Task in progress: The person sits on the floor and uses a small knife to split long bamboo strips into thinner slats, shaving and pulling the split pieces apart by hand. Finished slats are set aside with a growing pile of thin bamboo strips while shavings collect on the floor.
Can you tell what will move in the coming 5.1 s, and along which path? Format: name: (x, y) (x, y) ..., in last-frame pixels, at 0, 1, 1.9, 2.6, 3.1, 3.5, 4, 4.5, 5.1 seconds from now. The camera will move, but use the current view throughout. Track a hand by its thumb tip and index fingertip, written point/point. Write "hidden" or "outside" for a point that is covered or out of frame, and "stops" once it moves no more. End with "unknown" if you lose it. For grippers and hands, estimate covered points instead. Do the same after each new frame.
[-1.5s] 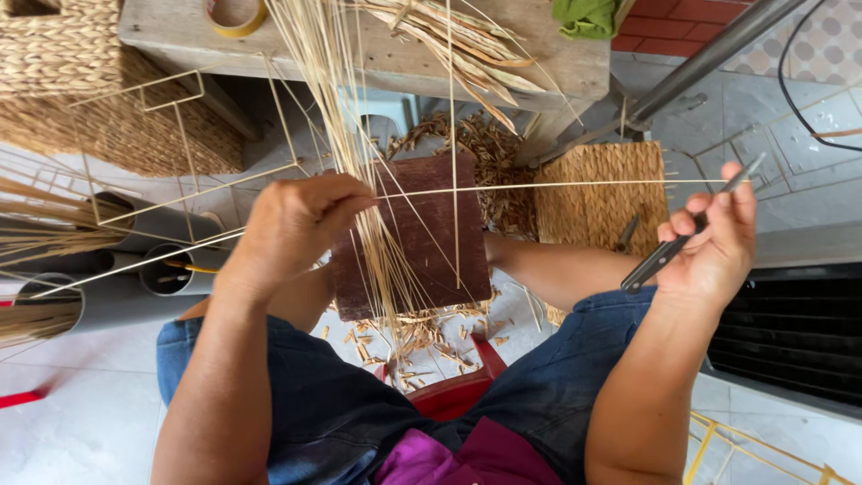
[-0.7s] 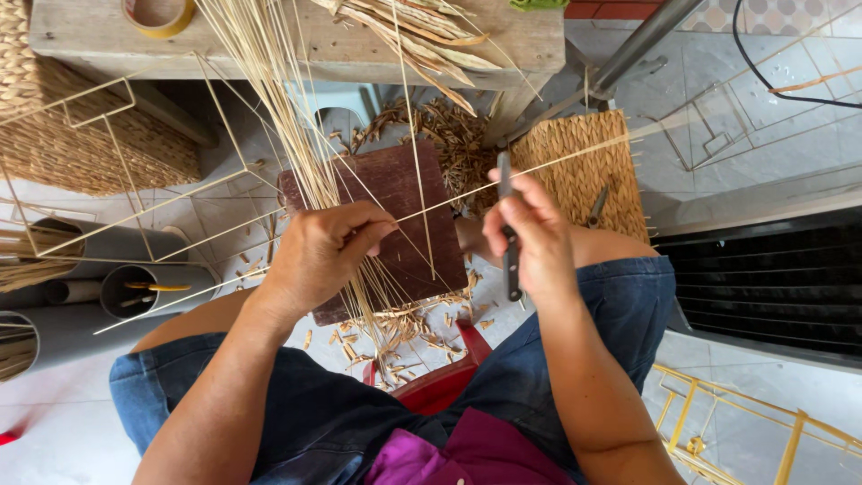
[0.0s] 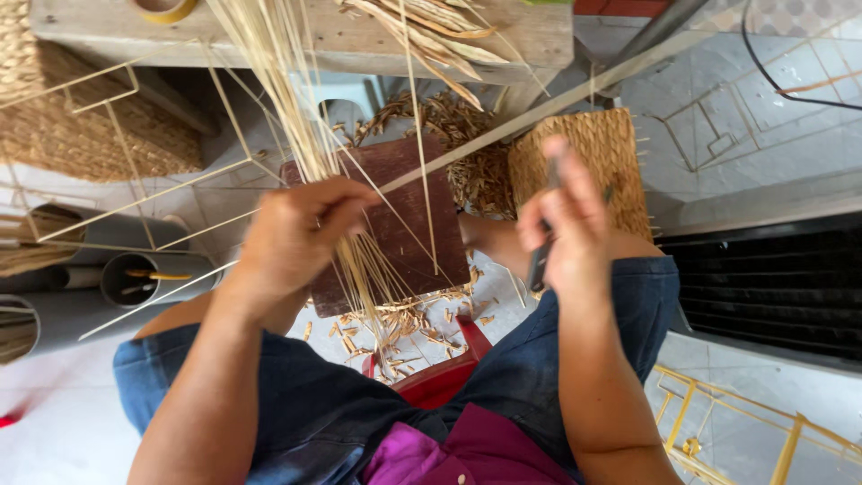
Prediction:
small black-handled knife: (545, 226) (539, 219) (490, 243) (525, 232) (481, 247) (523, 227) (488, 238) (591, 153) (529, 222)
thin bamboo strip: (391, 186) (452, 194) (483, 197) (496, 201) (483, 199) (460, 202) (480, 194) (471, 169) (460, 199)
left hand: (361, 205)/(370, 197) (379, 227)/(385, 215) (409, 227)/(412, 223) (419, 231)/(423, 225) (414, 228)/(415, 227) (401, 228)/(398, 228) (442, 219)/(441, 215) (435, 194)/(434, 189) (406, 226)/(407, 224)
right hand: (556, 198)/(557, 150) (546, 193)/(541, 163) (482, 221)/(470, 195) (526, 209)/(521, 169) (472, 229)/(459, 202) (526, 201)/(519, 171) (481, 221)/(470, 192) (588, 147)/(588, 118) (536, 192)/(530, 163)

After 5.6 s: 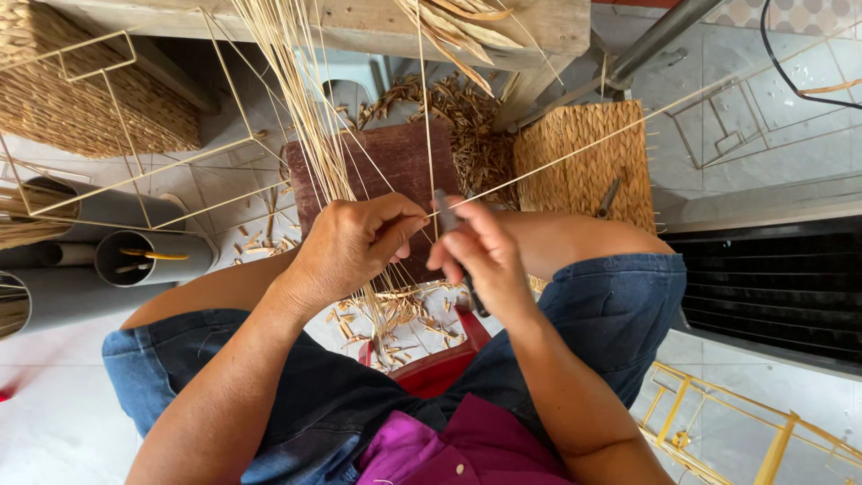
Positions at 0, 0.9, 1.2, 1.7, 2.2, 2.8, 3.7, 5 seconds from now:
small black-handled knife: (459, 253) (461, 249) (539, 217) (463, 245) (508, 223) (529, 215) (572, 212) (563, 218)
thin bamboo strip: (485, 193) (473, 197) (477, 184) (477, 192) (516, 175) (518, 166) (490, 172) (422, 134)
left hand: (420, 227)/(422, 221) (395, 225)/(396, 222) (368, 224)/(374, 217) (364, 225)/(369, 219) (340, 188)/(333, 150) (352, 206)/(361, 199) (313, 202)/(318, 191) (422, 165)/(419, 156)
right hand: (451, 236)/(440, 202) (458, 228)/(444, 198) (545, 189)/(544, 156) (456, 226)/(449, 189) (513, 198)/(512, 164) (538, 188)/(538, 156) (587, 181)/(595, 148) (576, 186)/(575, 160)

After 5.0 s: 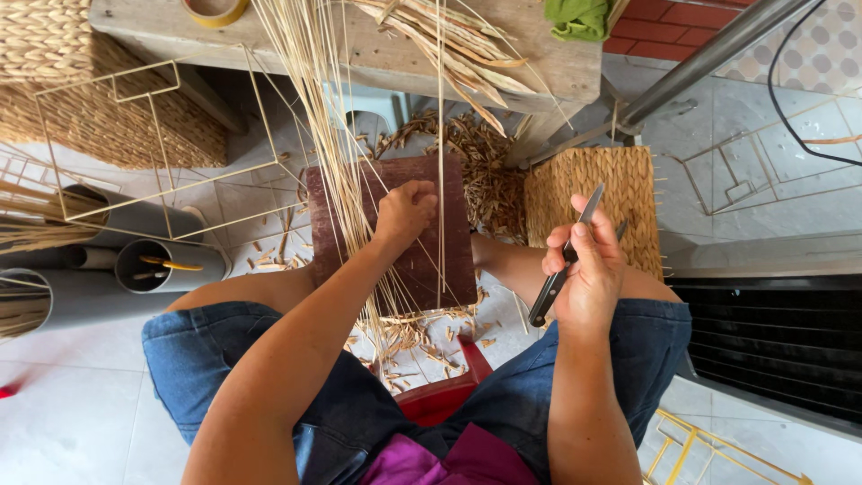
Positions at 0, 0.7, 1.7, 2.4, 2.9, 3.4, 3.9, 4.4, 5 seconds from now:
small black-handled knife: (567, 256) (536, 256) (501, 258) (506, 253) (517, 254) (509, 262) (513, 257) (507, 253) (501, 258)
thin bamboo strip: hidden hidden (440, 266) (379, 173) (397, 167) (424, 152) (424, 162) (420, 164) (429, 219)
left hand: (434, 195)/(431, 186) (401, 201)/(393, 184) (426, 204)/(417, 161) (365, 140)/(364, 127) (383, 102)/(384, 104) (428, 129)/(430, 122) (426, 127)/(429, 124) (418, 136)/(421, 138) (429, 194)/(435, 194)
right hand: (581, 226)/(581, 201) (541, 225)/(536, 205) (492, 228)/(483, 213) (505, 225)/(492, 209) (517, 226)/(504, 210) (507, 231)/(494, 217) (512, 229)/(500, 213) (506, 223)/(494, 207) (494, 231)/(480, 210)

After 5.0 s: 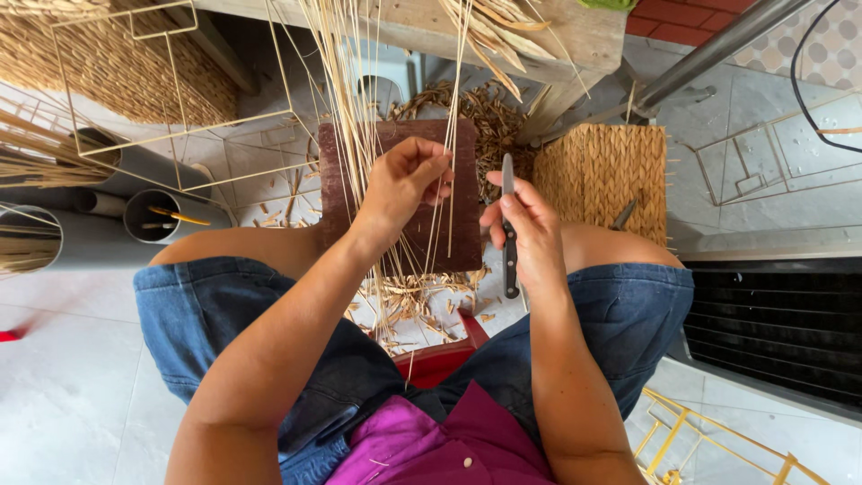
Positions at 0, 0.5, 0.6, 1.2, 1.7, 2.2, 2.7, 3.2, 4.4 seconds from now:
small black-handled knife: (509, 225) (507, 236) (507, 235) (644, 219) (658, 220) (548, 244) (522, 229) (537, 223) (509, 243)
thin bamboo strip: (439, 182) (484, 206) (483, 206) (428, 202) (283, 111) (299, 98) (341, 128) (322, 132) (333, 163)
left hand: (442, 156)/(447, 157) (475, 212)/(476, 216) (474, 217)/(474, 220) (405, 213)/(411, 214) (219, 75)/(224, 76) (250, 90)/(256, 93) (349, 129)/(348, 132) (326, 132)/(320, 135) (449, 192)/(455, 168)
right hand: (504, 196)/(491, 176) (496, 210)/(486, 180) (500, 208)/(490, 181) (668, 193)/(679, 165) (691, 194)/(704, 169) (547, 222)/(531, 187) (527, 205)/(532, 160) (546, 197)/(548, 161) (512, 223)/(510, 177)

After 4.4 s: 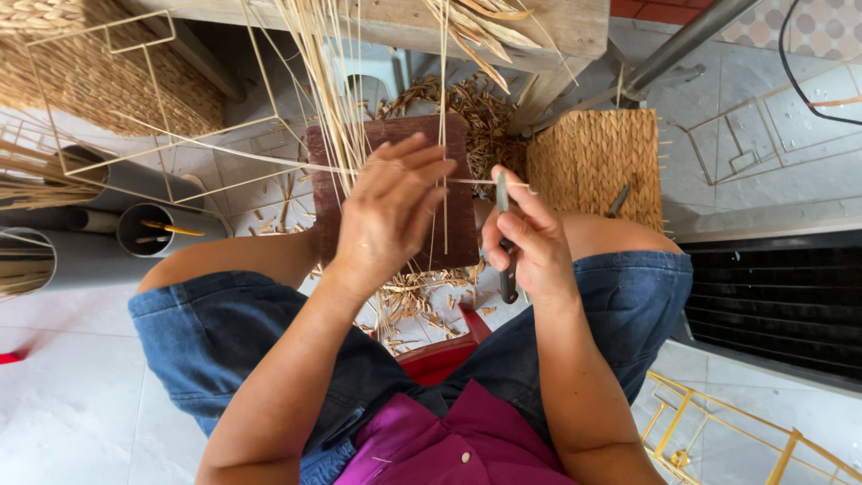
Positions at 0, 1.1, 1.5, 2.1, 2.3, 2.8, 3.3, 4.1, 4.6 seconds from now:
small black-handled knife: (505, 237) (489, 249) (484, 245) (503, 249) (499, 245) (631, 230) (519, 237) (523, 230) (538, 225)
thin bamboo strip: (323, 167) (281, 183) (287, 178) (280, 183) (287, 186) (357, 176) (403, 187) (431, 196) (449, 189)
left hand: (441, 190)/(445, 166) (456, 202)/(457, 194) (467, 199)/(462, 197) (466, 201)/(479, 152) (478, 214)/(493, 154) (386, 174)/(381, 169) (416, 185)/(411, 183) (410, 200)/(405, 198) (398, 196)/(394, 195)
right hand: (507, 217)/(502, 170) (481, 232)/(477, 194) (486, 220)/(484, 185) (504, 227)/(492, 177) (497, 220)/(490, 177) (667, 193)/(690, 148) (516, 214)/(507, 175) (522, 203)/(516, 172) (541, 199)/(538, 168)

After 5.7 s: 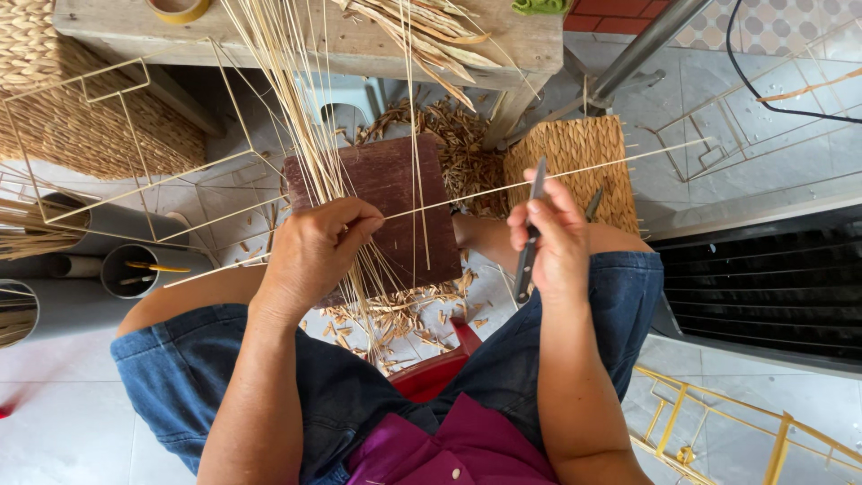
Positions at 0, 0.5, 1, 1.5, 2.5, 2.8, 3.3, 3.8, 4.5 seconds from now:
small black-handled knife: (531, 230) (613, 220) (481, 251) (457, 264) (461, 256) (464, 255) (523, 229) (643, 214) (484, 247)
thin bamboo strip: (434, 205) (392, 191) (448, 184) (443, 210) (410, 191) (455, 211) (488, 208) (414, 249) (474, 212)
left hand: (376, 225)/(375, 216) (345, 213)/(342, 207) (400, 210)/(399, 206) (433, 224)/(432, 223) (408, 204)/(412, 204) (439, 237)/(441, 236) (436, 255)/(438, 252) (401, 262)/(402, 260) (430, 255)/(427, 253)
right hand: (534, 204)/(532, 174) (637, 192)/(647, 165) (477, 233)/(463, 204) (446, 250)/(441, 219) (453, 246)/(443, 206) (456, 247)/(446, 207) (519, 214)/(511, 183) (652, 193)/(679, 158) (479, 236)/(465, 210)

